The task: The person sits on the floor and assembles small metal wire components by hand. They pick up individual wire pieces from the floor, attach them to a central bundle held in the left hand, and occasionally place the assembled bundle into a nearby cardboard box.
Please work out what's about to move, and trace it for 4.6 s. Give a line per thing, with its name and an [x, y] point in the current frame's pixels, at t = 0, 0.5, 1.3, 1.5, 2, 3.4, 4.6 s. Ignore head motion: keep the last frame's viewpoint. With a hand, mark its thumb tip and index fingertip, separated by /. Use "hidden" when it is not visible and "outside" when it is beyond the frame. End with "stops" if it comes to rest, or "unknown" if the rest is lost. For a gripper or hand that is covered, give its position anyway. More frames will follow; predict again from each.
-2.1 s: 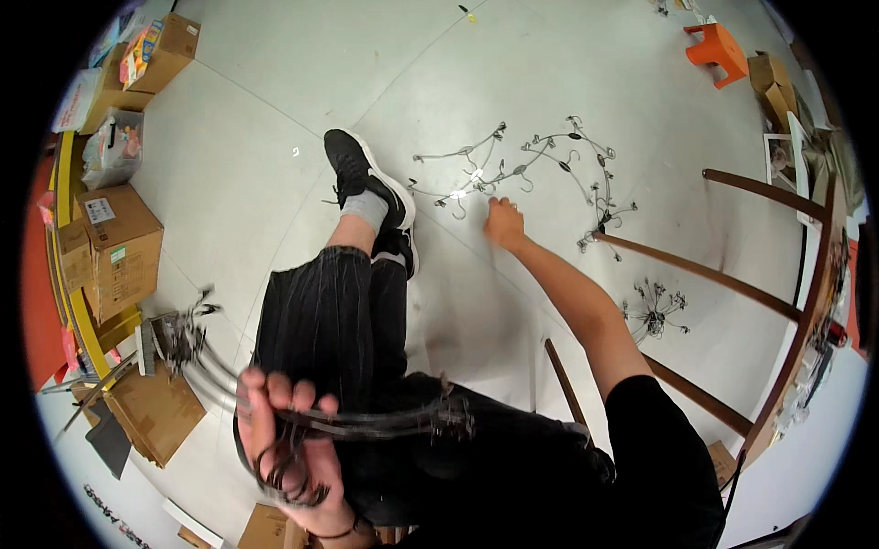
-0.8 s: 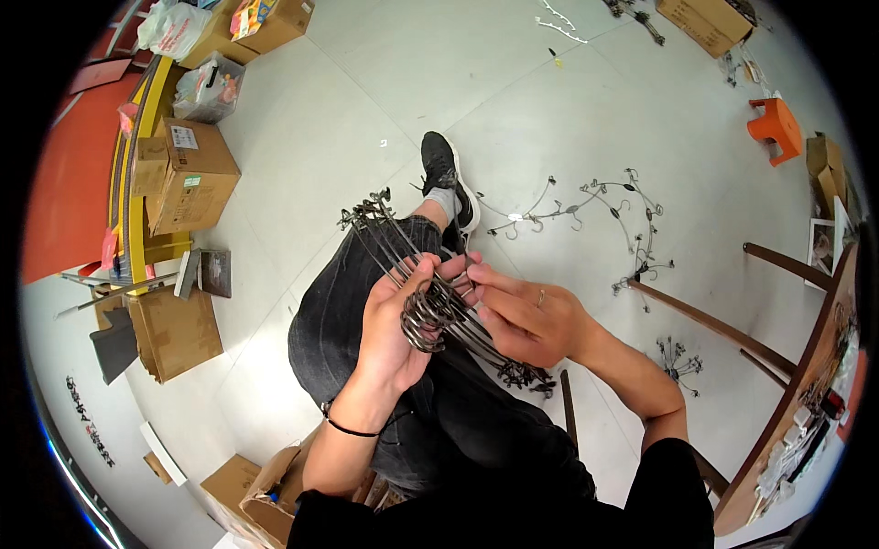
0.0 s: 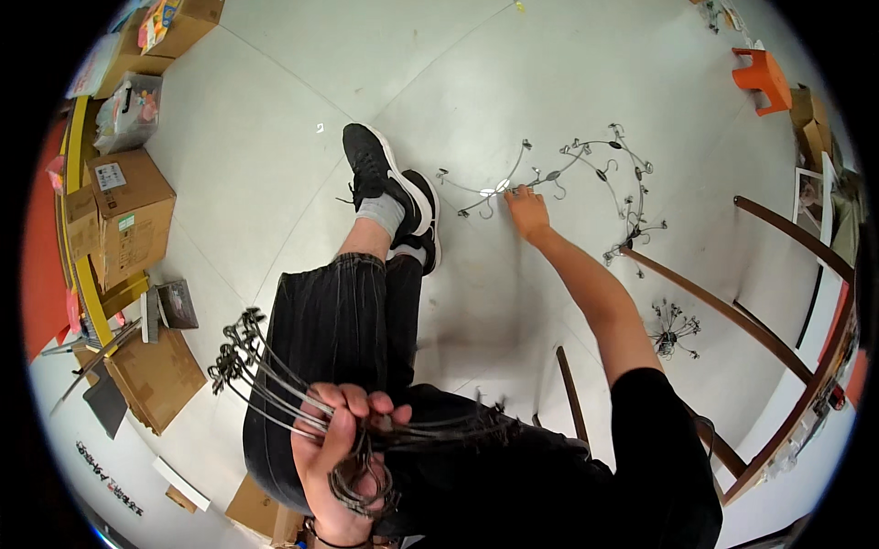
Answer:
bundle of metal clip hangers: [350, 423] [354, 428] [399, 441] [382, 442] [364, 420] [514, 459] [693, 433]
metal wire clip hanger: [503, 185] [486, 201] hidden hidden hidden hidden hidden
metal wire clip hanger: [488, 192] [488, 192] [488, 192] [488, 192] [476, 225] [652, 373] hidden
left hand: [339, 410]/[339, 401] [342, 407]/[343, 396] [404, 423]/[406, 393] [385, 425]/[398, 412] [356, 417]/[359, 407] [558, 450]/[573, 429] [741, 415]/[733, 408]
right hand: [515, 205]/[513, 197] [514, 206]/[514, 211] [537, 273]/[519, 261] [517, 219]/[520, 209] [484, 229]/[486, 225] [639, 386]/[624, 401] [636, 460]/[628, 469]

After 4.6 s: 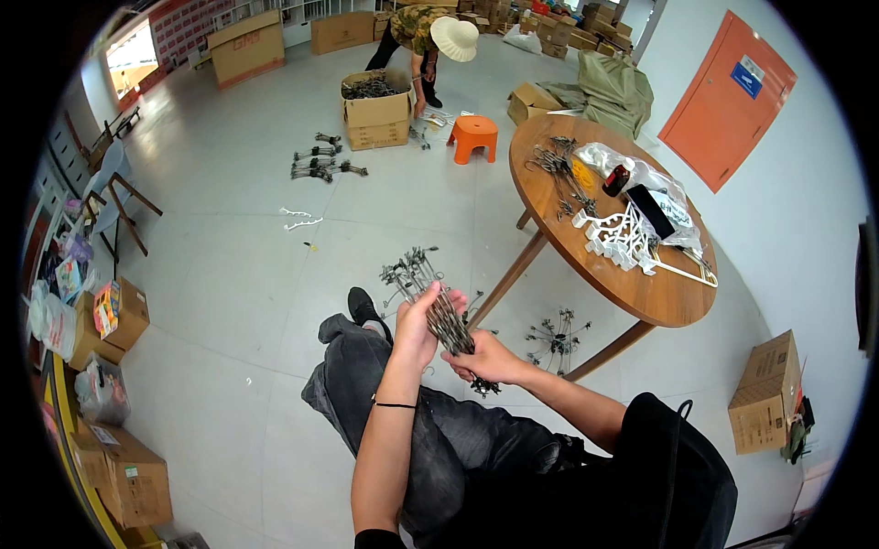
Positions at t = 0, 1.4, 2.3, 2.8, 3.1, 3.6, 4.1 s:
bundle of metal clip hangers: [439, 316] [410, 328] [404, 329] [401, 326] [406, 317] [442, 313] [454, 317]
yellow rubber band: hidden hidden [470, 295] [479, 300] [469, 298] [439, 275] [467, 285]
left hand: [436, 283]/[447, 289] [404, 286]/[408, 303] [406, 290]/[406, 308] [403, 291]/[409, 308] [418, 289]/[422, 311] [462, 291]/[456, 300] [474, 300]/[464, 312]
right hand: [446, 359]/[460, 370] [609, 166]/[611, 165] [479, 272]/[457, 276] [474, 299]/[476, 291] [467, 300]/[467, 292] [461, 309]/[422, 261] [498, 303]/[459, 271]

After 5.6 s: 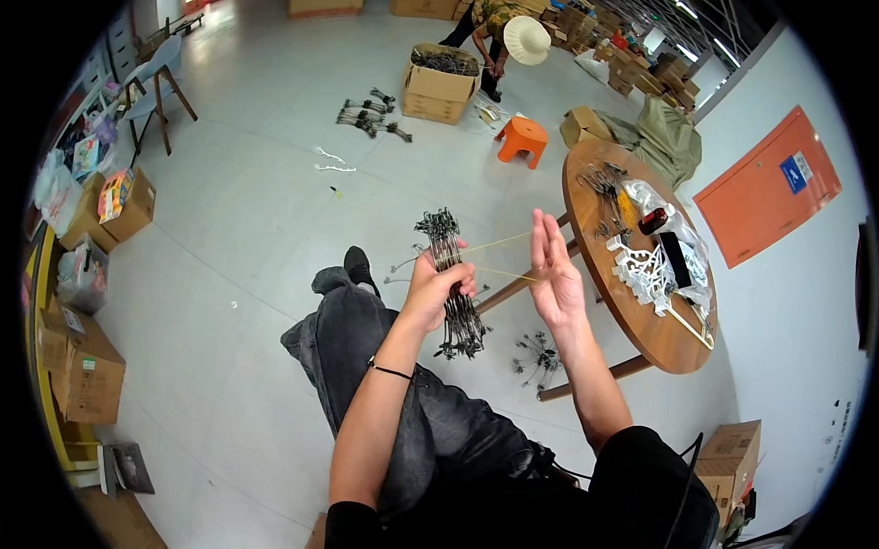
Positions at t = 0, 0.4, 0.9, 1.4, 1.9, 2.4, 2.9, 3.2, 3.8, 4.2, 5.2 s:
bundle of metal clip hangers: [450, 281] [461, 286] [459, 301] [449, 288] [441, 265] [487, 319] [469, 293] [465, 292] [448, 281] [453, 281] [458, 283]
yellow rubber band: [497, 257] [479, 243] [467, 276] [447, 263] [409, 236] hidden hidden hidden hidden hidden hidden
yellow rubber band: hidden hidden hidden hidden hidden hidden hidden hidden hidden [630, 216] [619, 191]
left hand: [469, 265]/[463, 249] [478, 285]/[471, 269] [480, 298]/[474, 282] [467, 266]/[463, 256] [429, 243]/[437, 256] [512, 333]/[507, 317] [495, 306]/[489, 295] [482, 300]/[477, 304] [479, 279]/[465, 296] [483, 281]/[470, 296] [486, 282]/[473, 300]
right hand: [560, 241]/[546, 218] [459, 274]/[471, 212] [469, 298]/[475, 263] [483, 259]/[486, 285] [486, 313]/[491, 291] [523, 306]/[500, 294] [457, 271]/[450, 269] [454, 271]/[452, 263] [624, 218]/[629, 219] [631, 216]/[633, 215] [630, 185]/[624, 188]

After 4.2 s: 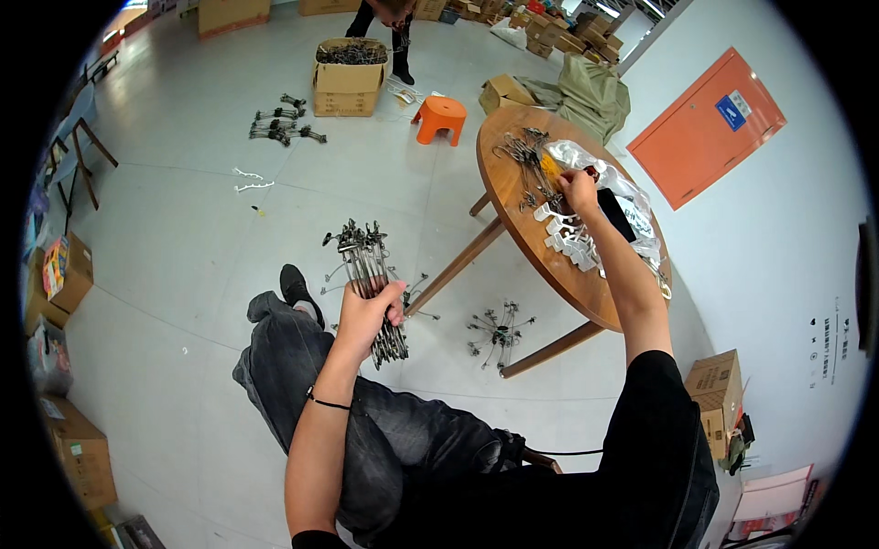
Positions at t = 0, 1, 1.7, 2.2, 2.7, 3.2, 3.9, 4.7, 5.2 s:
bundle of metal clip hangers: [372, 291] [378, 291] [374, 292] [370, 289] [370, 287] [366, 288] [377, 293] [348, 291] [351, 291]
yellow rubber band: [560, 180] [542, 157] [444, 294] [423, 281] [409, 282] [411, 295] hidden hidden hidden
left hand: [403, 284]/[392, 303] [407, 285]/[397, 306] [401, 279]/[391, 301] [396, 278]/[389, 297] [397, 277]/[390, 297] [393, 275]/[388, 293] [398, 283]/[390, 305] [374, 274]/[368, 293] [374, 274]/[369, 293]
right hand: [561, 179]/[563, 178] [553, 149]/[547, 153] [437, 249]/[451, 280] [435, 271]/[417, 267] [433, 269]/[438, 285] [416, 299]/[386, 286] [396, 274]/[390, 223] [563, 184]/[563, 183] [562, 182]/[562, 180]

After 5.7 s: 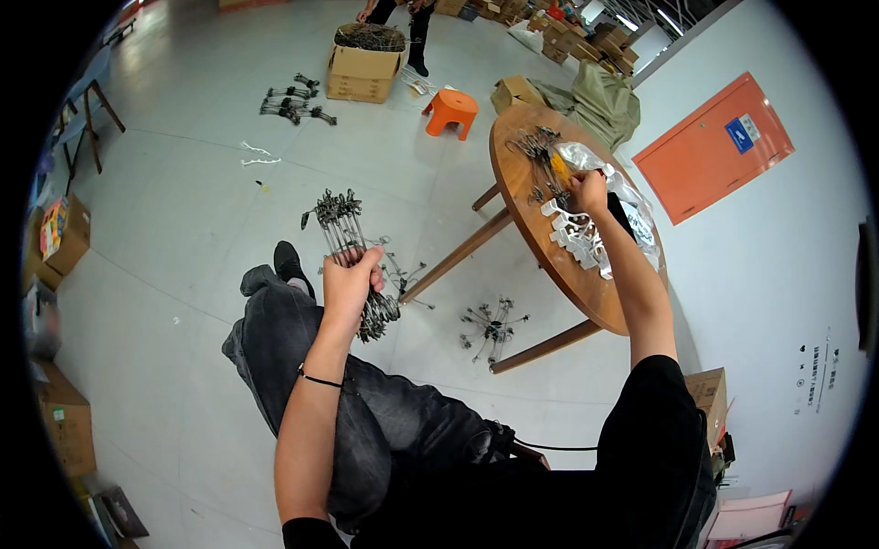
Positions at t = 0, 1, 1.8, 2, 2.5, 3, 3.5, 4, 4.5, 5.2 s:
bundle of metal clip hangers: [353, 264] [363, 263] [398, 274] [396, 274] [406, 277] [399, 278] [374, 258] stops
yellow rubber band: [571, 178] [473, 215] [424, 220] [415, 221] [407, 228] [400, 236] [392, 244] [365, 230] [392, 230] [397, 246]
left hand: [379, 249]/[374, 266] [385, 250]/[381, 265] [409, 276]/[394, 285] [411, 277]/[397, 283] [418, 287]/[402, 287] [412, 282]/[398, 287] [398, 252]/[395, 268] [393, 253]/[385, 272] [407, 258]/[398, 272] [397, 251]/[391, 269]
right hand: [571, 182]/[570, 180] [476, 207]/[457, 198] [440, 256]/[401, 219] [440, 256]/[410, 224] [454, 262]/[417, 209] [458, 265]/[415, 208] [400, 242]/[409, 258] [370, 226]/[382, 240] [418, 225]/[427, 237] [399, 245]/[374, 214]

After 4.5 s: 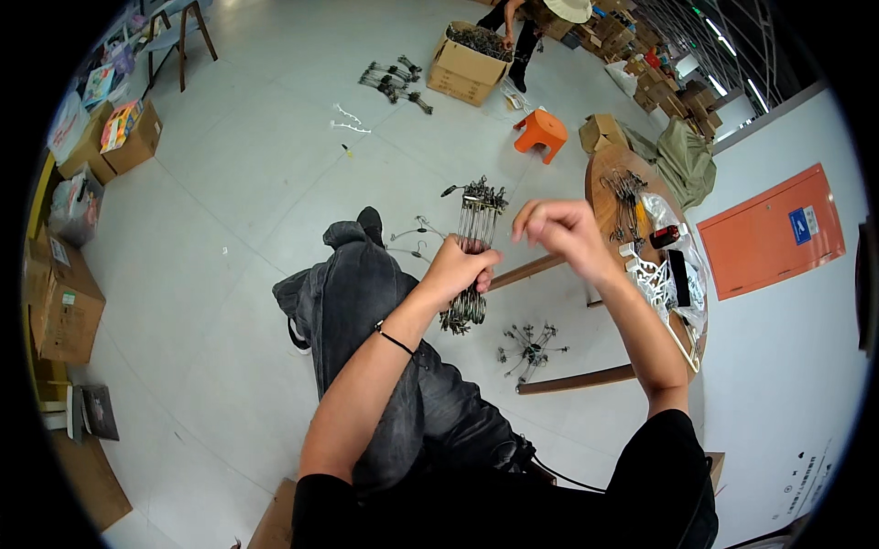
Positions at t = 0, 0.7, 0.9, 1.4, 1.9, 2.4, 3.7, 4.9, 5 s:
bundle of metal clip hangers: [472, 254] [462, 253] [461, 252] [467, 248] [475, 283] [484, 292] hidden hidden hidden
yellow rubber band: [505, 226] [517, 242] [522, 240] [487, 241] [490, 256] [504, 293] hidden hidden hidden
left hand: [501, 256]/[489, 267] [490, 248]/[479, 263] [487, 244]/[482, 257] [482, 246]/[470, 259] [494, 286]/[480, 287] [505, 299]/[497, 295] [411, 182]/[438, 187] [430, 212]/[439, 215] [422, 210]/[431, 213]
right hand: [531, 229]/[534, 243] [520, 241]/[504, 207] [528, 225]/[542, 193] [505, 219]/[516, 199] [481, 252]/[503, 229] [502, 259]/[505, 281] unknown

